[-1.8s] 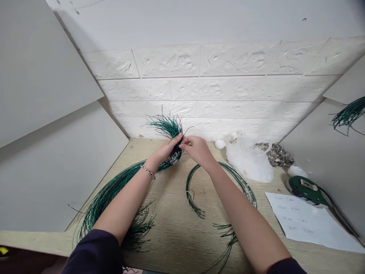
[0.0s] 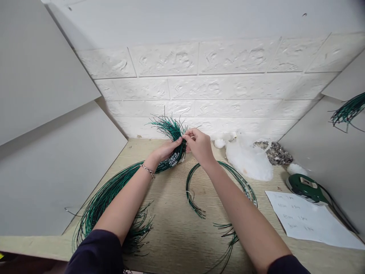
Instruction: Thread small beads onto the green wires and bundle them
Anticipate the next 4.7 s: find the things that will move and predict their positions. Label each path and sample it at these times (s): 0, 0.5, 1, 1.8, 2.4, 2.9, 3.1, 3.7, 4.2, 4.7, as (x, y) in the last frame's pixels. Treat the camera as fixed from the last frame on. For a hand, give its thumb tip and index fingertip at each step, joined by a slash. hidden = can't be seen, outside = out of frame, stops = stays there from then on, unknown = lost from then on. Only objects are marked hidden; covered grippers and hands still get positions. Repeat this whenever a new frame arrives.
large bundle of beaded green wires: (140, 167) (139, 166) (151, 168) (156, 151) (164, 150) (175, 192) (175, 195) (180, 185) stops
left hand: (184, 139)/(187, 143) (179, 132)/(181, 141) (179, 158)/(180, 140) (154, 166)/(155, 164) (144, 164)/(146, 164) (169, 208)/(172, 199) (165, 174)/(184, 173) (207, 152)/(205, 152) (202, 147)/(208, 149) (198, 145)/(204, 142)
right hand: (184, 136)/(183, 138) (178, 146)/(183, 145) (177, 144)/(175, 147) (211, 122)/(209, 135) (228, 110)/(227, 122) (202, 113)/(193, 127) (193, 120)/(184, 131) (194, 136)/(203, 148) (205, 145)/(206, 149) (211, 146)/(212, 147)

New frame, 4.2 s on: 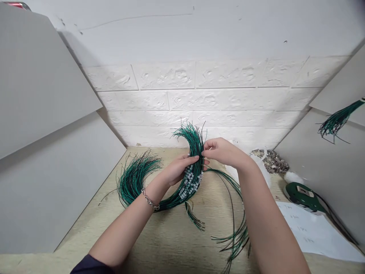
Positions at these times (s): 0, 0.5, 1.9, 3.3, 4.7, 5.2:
left hand: (201, 157)/(207, 159) (197, 155)/(203, 151) (197, 154)/(193, 152) (189, 150)/(186, 152) (192, 157)/(192, 136) (188, 143)/(195, 138)
right hand: (204, 155)/(205, 158) (209, 156)/(210, 156) (198, 153)/(203, 157) (195, 160)/(187, 159) (190, 150)/(194, 157) (186, 158)/(187, 162)

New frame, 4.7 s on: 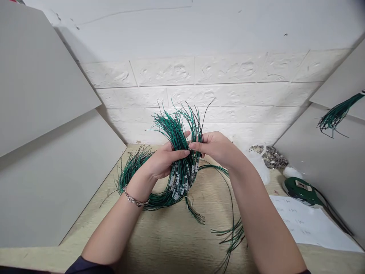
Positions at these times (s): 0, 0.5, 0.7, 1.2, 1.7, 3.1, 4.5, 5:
large bundle of beaded green wires: (176, 190) (177, 191) (175, 191) (173, 192) (176, 192) (179, 192) (188, 178) (192, 163)
left hand: (192, 152)/(192, 132) (187, 138)/(195, 134) (181, 136)/(193, 139) (177, 134)/(188, 136) (182, 135)/(191, 134) (203, 160)/(196, 141) (192, 179)/(182, 143) (180, 165)/(181, 170)
right hand: (189, 146)/(193, 153) (186, 153)/(186, 157) (189, 150)/(191, 156) (190, 149)/(191, 155) (184, 149)/(187, 158) (189, 136)/(190, 143) (192, 127)/(188, 137) (264, 118)/(240, 144)

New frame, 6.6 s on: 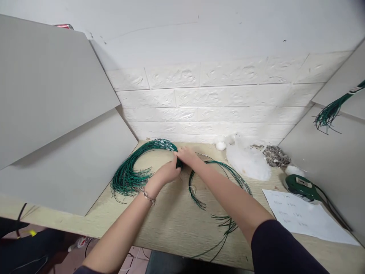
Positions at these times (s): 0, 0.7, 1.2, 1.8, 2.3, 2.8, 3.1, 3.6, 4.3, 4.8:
single beaded green wire strand: (234, 198) (234, 198) (237, 205) (209, 204) (202, 196) (201, 195) (198, 193) (178, 199) (170, 158) (156, 159)
left hand: (178, 167)/(176, 154) (199, 179)/(193, 176) (195, 173)/(192, 178) (207, 166)/(206, 169) (212, 177)/(210, 186) (203, 174)/(204, 173) (206, 175)/(203, 177) (198, 191)/(201, 195) (155, 150)/(155, 145) (158, 141)/(160, 141)
right hand: (178, 155)/(176, 155) (221, 164)/(215, 162) (226, 174)/(235, 182) (204, 186)/(209, 191) (210, 171)/(206, 174) (206, 177)/(207, 180) (204, 182)/(206, 187) (211, 180)/(201, 177) (202, 173)/(202, 174) (173, 189)/(171, 192)

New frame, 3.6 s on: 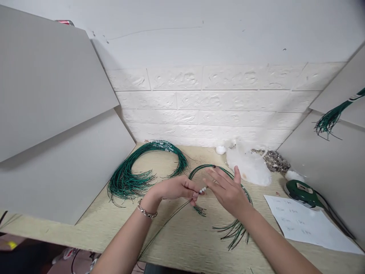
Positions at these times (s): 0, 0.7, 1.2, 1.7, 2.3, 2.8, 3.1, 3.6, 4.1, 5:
single beaded green wire strand: (182, 206) (176, 163) (158, 169) (158, 173) (155, 170) (155, 171) (158, 171) (152, 136) (148, 140) (162, 137)
left hand: (201, 198)/(204, 202) (155, 153)/(155, 147) (158, 144)/(159, 143) (160, 144)/(160, 143) (155, 143)/(153, 134) (153, 143)/(152, 134) (153, 143)/(154, 136) (130, 133)/(134, 136) (126, 149)/(126, 151) (152, 142)/(154, 139)
right hand: (213, 185)/(203, 182) (204, 177)/(203, 179) (174, 195)/(171, 198) (176, 201)/(172, 204) (175, 201)/(172, 205) (175, 201)/(172, 205) (174, 193)/(172, 198) (180, 148)/(183, 158) (171, 143)/(172, 147) (175, 140)/(173, 143)

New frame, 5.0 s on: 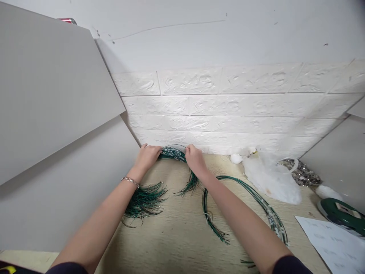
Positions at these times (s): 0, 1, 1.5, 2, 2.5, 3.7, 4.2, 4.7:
small tied bundle of green wires: (248, 187) (248, 187) (248, 187) (249, 181) (254, 185) (315, 255) stops
thin beaded wire strand: hidden hidden hidden (331, 244) (328, 247) (249, 176) (243, 181) (236, 179)
left hand: (163, 151)/(163, 147) (161, 153)/(161, 151) (234, 189)/(232, 188) (270, 243)/(265, 246) (257, 237)/(250, 240) (256, 198)/(256, 194) (250, 193)/(249, 199) (243, 188)/(240, 191)
right hand: (188, 148)/(185, 152) (188, 159)/(189, 158) (255, 174)/(263, 188) (284, 186)/(287, 198) (277, 225)/(260, 222) (260, 187)/(250, 180) (257, 185)/(249, 170) (240, 194)/(235, 193)

